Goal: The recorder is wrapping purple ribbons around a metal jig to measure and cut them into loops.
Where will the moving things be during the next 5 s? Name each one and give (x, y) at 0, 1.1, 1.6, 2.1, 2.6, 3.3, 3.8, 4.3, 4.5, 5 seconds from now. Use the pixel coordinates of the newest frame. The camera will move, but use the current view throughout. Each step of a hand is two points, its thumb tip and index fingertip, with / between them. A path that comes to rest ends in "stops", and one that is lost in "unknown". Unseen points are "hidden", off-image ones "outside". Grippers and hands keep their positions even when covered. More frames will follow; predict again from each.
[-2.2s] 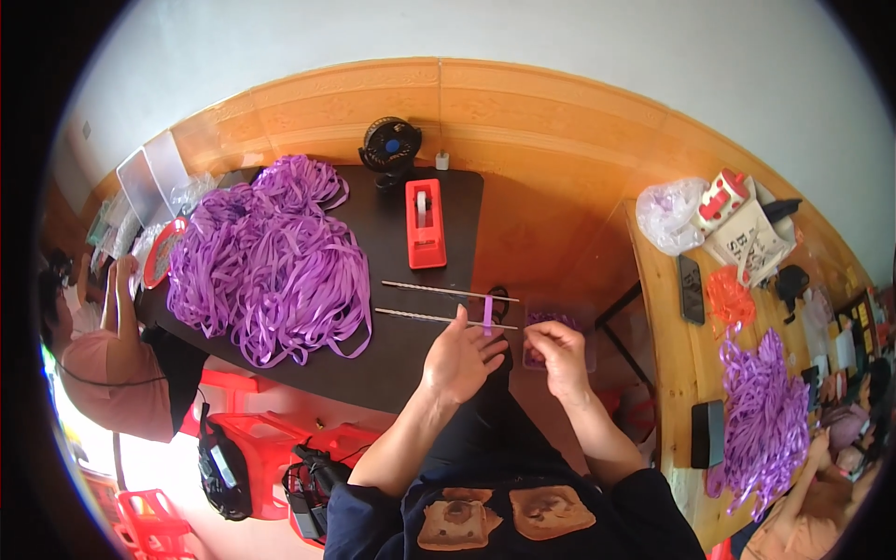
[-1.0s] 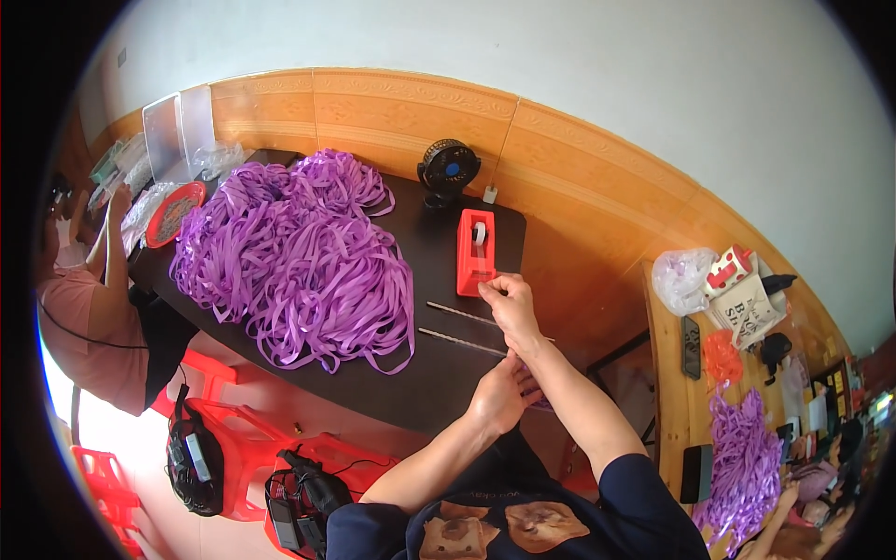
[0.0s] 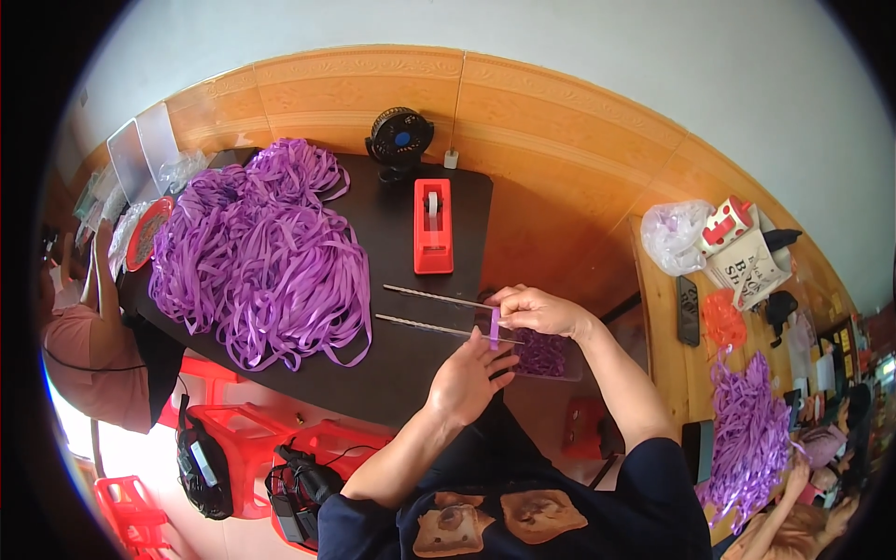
right hand: (504, 326)/(511, 330) (497, 330)/(505, 331) (498, 328)/(508, 328) (495, 327)/(504, 328) (489, 326)/(505, 325) (515, 323)/(509, 325) (519, 317)/(507, 334) (523, 324)/(513, 330) (516, 332)/(511, 330) (486, 329)/(475, 326)

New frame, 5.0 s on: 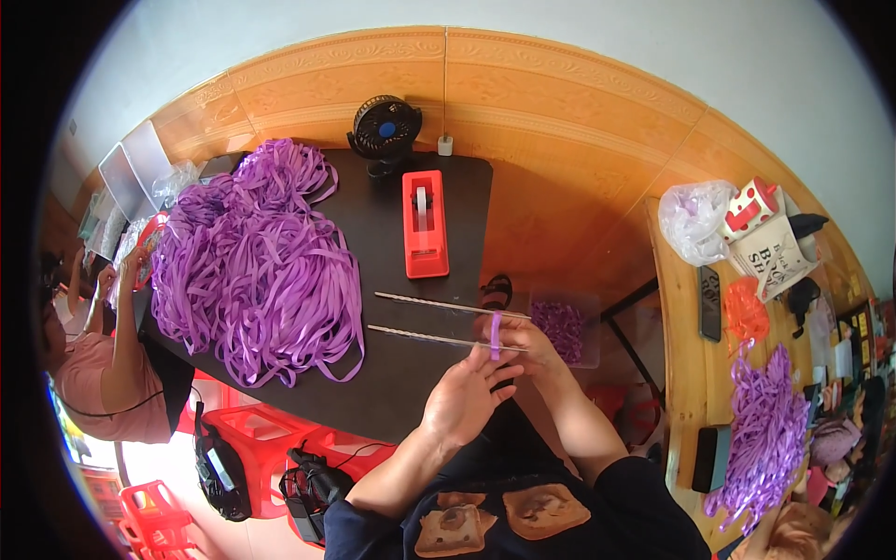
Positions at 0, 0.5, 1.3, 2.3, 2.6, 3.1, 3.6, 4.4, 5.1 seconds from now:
right hand: (490, 331)/(479, 327) (492, 333)/(482, 325) (502, 326)/(502, 293) (523, 308)/(486, 290) (532, 309)/(488, 290) (513, 328)/(524, 314) (506, 326)/(519, 305) (524, 323)/(530, 299) (499, 315)/(486, 297)

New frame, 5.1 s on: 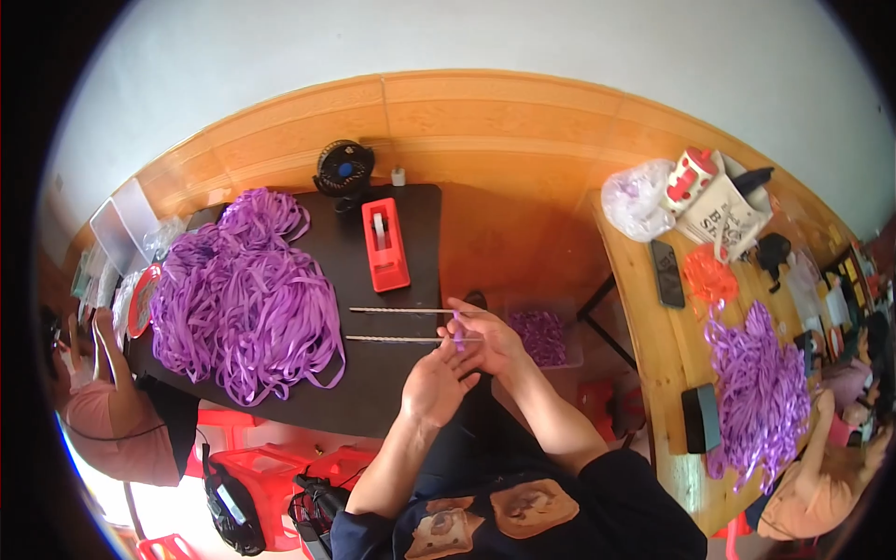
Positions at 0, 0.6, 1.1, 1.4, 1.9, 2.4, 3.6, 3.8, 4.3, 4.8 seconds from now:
wound purple ribbon bundle: (459, 332) (565, 303) hidden hidden hidden hidden hidden hidden hidden hidden
purple ribbon loop: hidden hidden hidden (345, 364) (400, 391) (438, 352) (529, 397) (534, 393) (507, 416) (514, 408)
left hand: (442, 340)/(468, 335) (383, 412)/(400, 393) (359, 387)/(354, 381) (383, 391)/(382, 385) (334, 379)/(331, 350) (253, 315)/(252, 307) (511, 431)/(509, 380) (530, 439)/(537, 434) (515, 428)/(521, 425) (498, 428)/(509, 432)
right hand: (464, 316)/(451, 303) (572, 277)/(564, 269) (506, 369)/(504, 364) (466, 394)/(456, 383) (433, 396)/(426, 396) (561, 370)/(551, 374) (561, 377)/(551, 362) (603, 353)/(585, 342) (525, 432)/(499, 398) (528, 393)/(520, 385)

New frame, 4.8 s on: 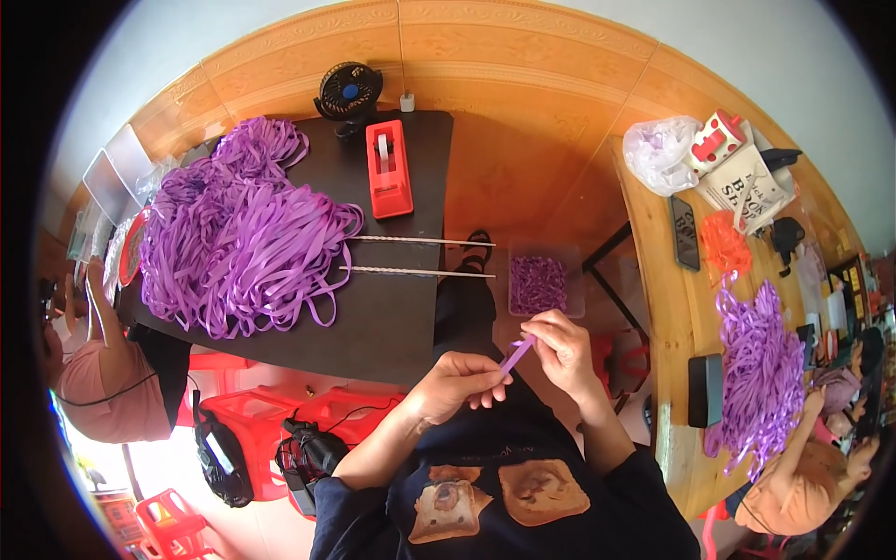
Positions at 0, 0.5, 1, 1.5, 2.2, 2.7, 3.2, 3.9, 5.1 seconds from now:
purple ribbon loop: (517, 354) (507, 358) (522, 361) (495, 344) (479, 330) (480, 328) (468, 325) (473, 317) (456, 313)
left hand: (499, 375)/(509, 381) (505, 370)/(525, 363) (489, 416)/(504, 411) (482, 362)/(497, 312) (437, 329)/(454, 300) (455, 350)/(460, 291) (429, 307)/(440, 263) (473, 337)/(432, 220) (464, 328)/(412, 226)
right hand: (532, 340)/(525, 330) (513, 346)/(505, 342) (551, 313)/(548, 314) (518, 350)/(522, 350) (528, 339)/(529, 341) (524, 347)/(524, 342) (503, 367)/(502, 358) (497, 398)/(491, 381) (515, 381)/(505, 369)

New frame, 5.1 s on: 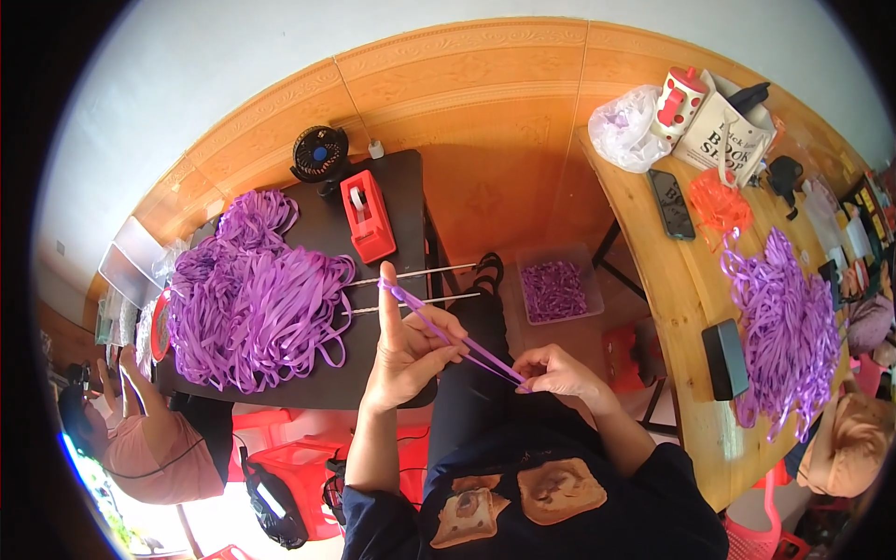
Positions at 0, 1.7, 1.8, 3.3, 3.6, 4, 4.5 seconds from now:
purple ribbon loop: (448, 336) (503, 373) (503, 370) (499, 375) (494, 371) (485, 387) (494, 380)
left hand: (449, 348)/(381, 267) (483, 368)/(494, 354) (483, 367)/(495, 353) (490, 374)/(490, 348) (491, 382)/(501, 364) (491, 380)/(500, 389) (485, 376)/(489, 372)
right hand: (527, 390)/(515, 379) (513, 363)/(505, 352) (514, 362)/(506, 351) (505, 362)/(503, 355) (505, 363)/(502, 356) (503, 377)/(497, 371) (510, 370)/(501, 354)

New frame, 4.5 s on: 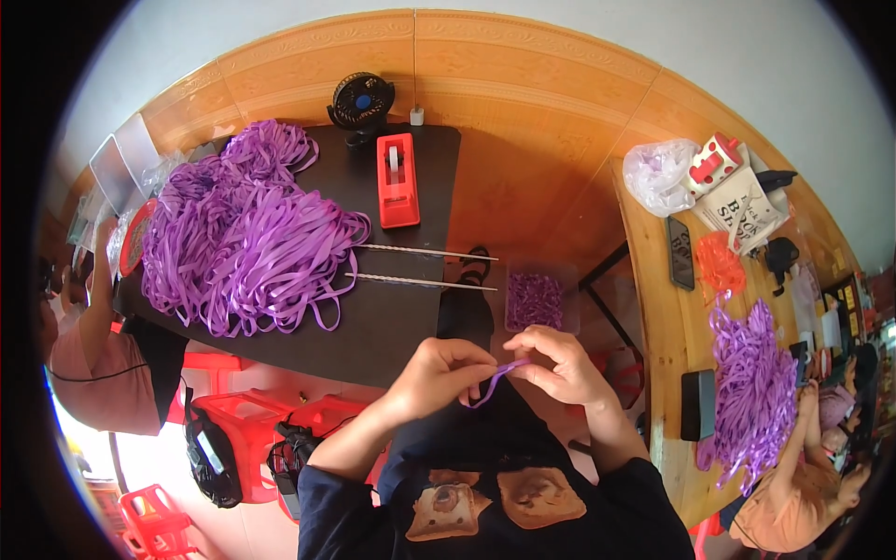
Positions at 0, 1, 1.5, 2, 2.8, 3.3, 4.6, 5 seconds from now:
purple ribbon loop: (497, 378) (493, 374) (468, 356) (481, 359) (489, 361) (505, 281) (465, 346) (461, 346)
left hand: (490, 371)/(493, 368) (482, 374)/(496, 367) (453, 361)/(470, 350) (464, 343)/(491, 347) (486, 364)/(504, 368) (498, 317)/(502, 319) (468, 402)/(471, 403) (463, 400)/(460, 401)
right hand: (514, 371)/(512, 353) outside unknown

